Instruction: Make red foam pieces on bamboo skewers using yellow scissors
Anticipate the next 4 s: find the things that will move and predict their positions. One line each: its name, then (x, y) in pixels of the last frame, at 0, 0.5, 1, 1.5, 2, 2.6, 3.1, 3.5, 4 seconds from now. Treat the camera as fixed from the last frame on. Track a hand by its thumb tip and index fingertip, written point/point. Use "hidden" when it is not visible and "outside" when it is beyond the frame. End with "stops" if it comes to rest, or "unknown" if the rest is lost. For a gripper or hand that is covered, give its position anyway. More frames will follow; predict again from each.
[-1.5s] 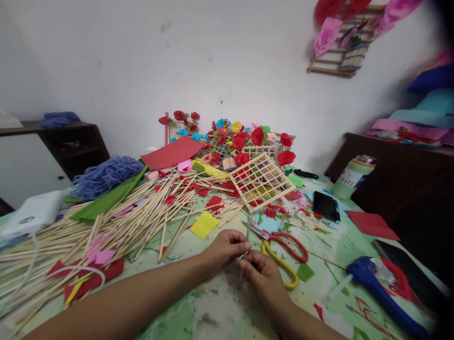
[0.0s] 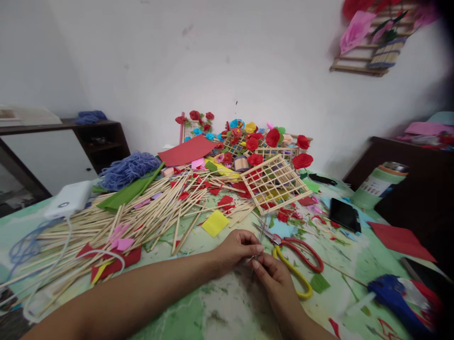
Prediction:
left hand: (264, 249)/(257, 250) (265, 251)/(257, 250) (265, 251)/(257, 250) (265, 251)/(256, 250) (265, 247)/(256, 251) (265, 249)/(256, 251) (265, 250)/(255, 250) (263, 242)/(253, 249) (261, 236)/(251, 244)
right hand: (253, 261)/(254, 273) (253, 261)/(253, 272) (253, 261)/(253, 273) (254, 263)/(258, 275) (254, 261)/(261, 275) (252, 261)/(259, 274) (254, 261)/(258, 275) (254, 257)/(254, 270) (326, 214)/(327, 207)

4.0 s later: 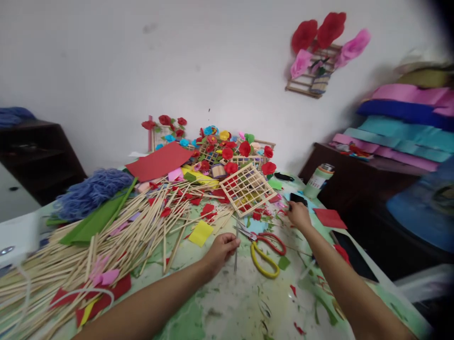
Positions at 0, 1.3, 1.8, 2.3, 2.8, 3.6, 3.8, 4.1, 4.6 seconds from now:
thin gray stick: (236, 246) (235, 236) (234, 237) (235, 235) (235, 236) (231, 234) (224, 227) (225, 228) (231, 232)
small clear plastic piece: (286, 205) (246, 230) (247, 226) (247, 227) (246, 225) (247, 231) (243, 228) (242, 238) hidden
left hand: (242, 240)/(235, 246) (238, 233)/(240, 238) (237, 232)/(238, 238) (237, 233)/(238, 238) (237, 233)/(237, 240) (234, 230)/(234, 238) (227, 226)/(227, 235) (228, 227)/(228, 237) (235, 232)/(234, 241)
right hand: (287, 210)/(288, 203) (255, 223)/(253, 220) (252, 227)/(251, 227) (251, 225)/(252, 227) (242, 233)/(247, 219) (254, 224)/(252, 221) (244, 235)/(243, 226) (237, 249)/(242, 224) (236, 244)/(234, 247)

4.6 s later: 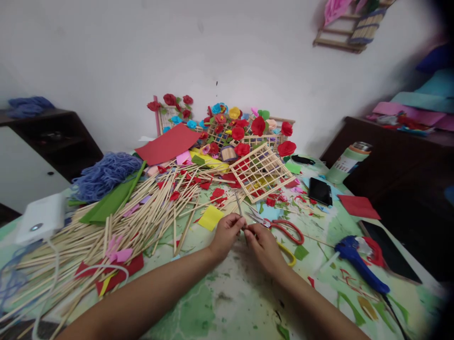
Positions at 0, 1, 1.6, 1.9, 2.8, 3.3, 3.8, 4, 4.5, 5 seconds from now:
thin gray stick: (242, 219) (237, 227) (238, 221) (238, 221) (237, 220) stops
left hand: (246, 219)/(244, 228) (237, 209)/(237, 213) (240, 211)/(237, 211) (241, 214)/(239, 211) (240, 213)/(238, 215) (240, 215)/(241, 212) (240, 215)/(238, 212) stops
right hand: (247, 231)/(244, 234) (236, 242)/(241, 253) stops

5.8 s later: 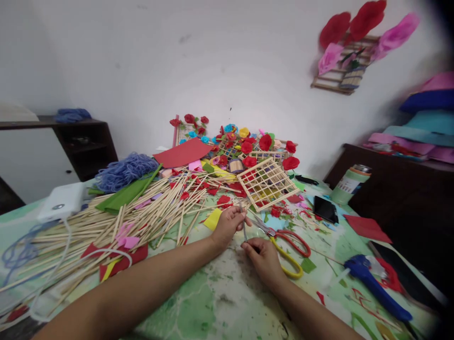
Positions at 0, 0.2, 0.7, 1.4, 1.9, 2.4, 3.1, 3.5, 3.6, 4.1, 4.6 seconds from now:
left hand: (247, 213)/(246, 213) (247, 213)/(247, 212) (247, 212)/(246, 212) (246, 213)/(244, 211) (245, 212)/(244, 214) (247, 214)/(244, 217) (247, 217)/(245, 217) (248, 216)/(245, 217) (245, 214)/(242, 213) (254, 221)/(251, 220) (244, 210)/(244, 212)
right hand: (243, 243)/(251, 258) (243, 244)/(250, 258) (245, 243)/(250, 257) (249, 239)/(247, 249) (246, 241)/(246, 251) (247, 241)/(247, 253) (248, 241)/(243, 244) (248, 241)/(245, 247) (248, 243)/(244, 249) (248, 243)/(245, 251) (248, 243)/(240, 244)

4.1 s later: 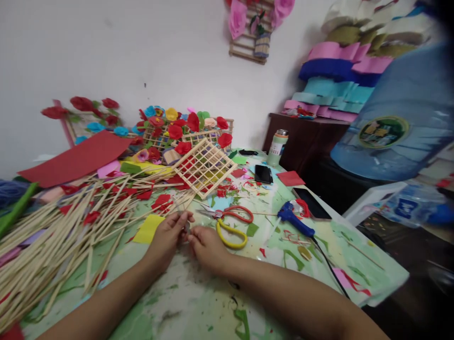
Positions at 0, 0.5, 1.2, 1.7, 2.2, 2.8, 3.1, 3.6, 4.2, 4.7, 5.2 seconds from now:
thin gray stick: (187, 227) (181, 222) (183, 222) (181, 221) (180, 219) (185, 219) (186, 217) (183, 217) (181, 223) (187, 223) (185, 221)
left hand: (189, 215)/(190, 214) (177, 207)/(179, 209) (180, 213)/(186, 212) (179, 213)/(184, 212) (178, 213)/(182, 216) (167, 205)/(173, 207) (178, 211)/(180, 209) (184, 216)/(186, 215) (174, 207)/(176, 210) (187, 215)/(186, 218) (182, 213)/(185, 214)
right hand: (190, 239)/(189, 248) (191, 238)/(183, 244) (189, 236)/(187, 244) (188, 238)/(186, 245) (187, 239)/(185, 246) (188, 235)/(187, 242) (189, 233)/(188, 241) (188, 235)/(186, 244) (186, 240)/(185, 248) (189, 237)/(188, 247) (190, 231)/(186, 235)

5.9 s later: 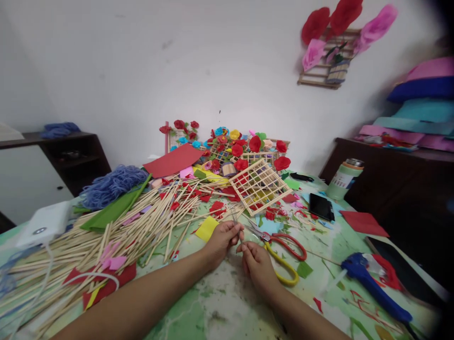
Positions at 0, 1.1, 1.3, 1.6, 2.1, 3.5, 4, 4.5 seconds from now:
thin gray stick: (238, 231) (232, 220) (228, 219) (230, 220) (234, 222) (235, 226) stops
left hand: (241, 225)/(244, 230) (235, 217)/(236, 224) (230, 212)/(230, 218) (233, 215)/(234, 221) (239, 221)/(238, 226) (235, 218)/(234, 225) stops
right hand: (242, 245)/(238, 254) (248, 251)/(241, 250) (247, 240)/(242, 235) (247, 239)/(241, 245) (243, 242)/(243, 251) (244, 245)/(242, 255) (242, 246)/(243, 258) (245, 242)/(244, 246)

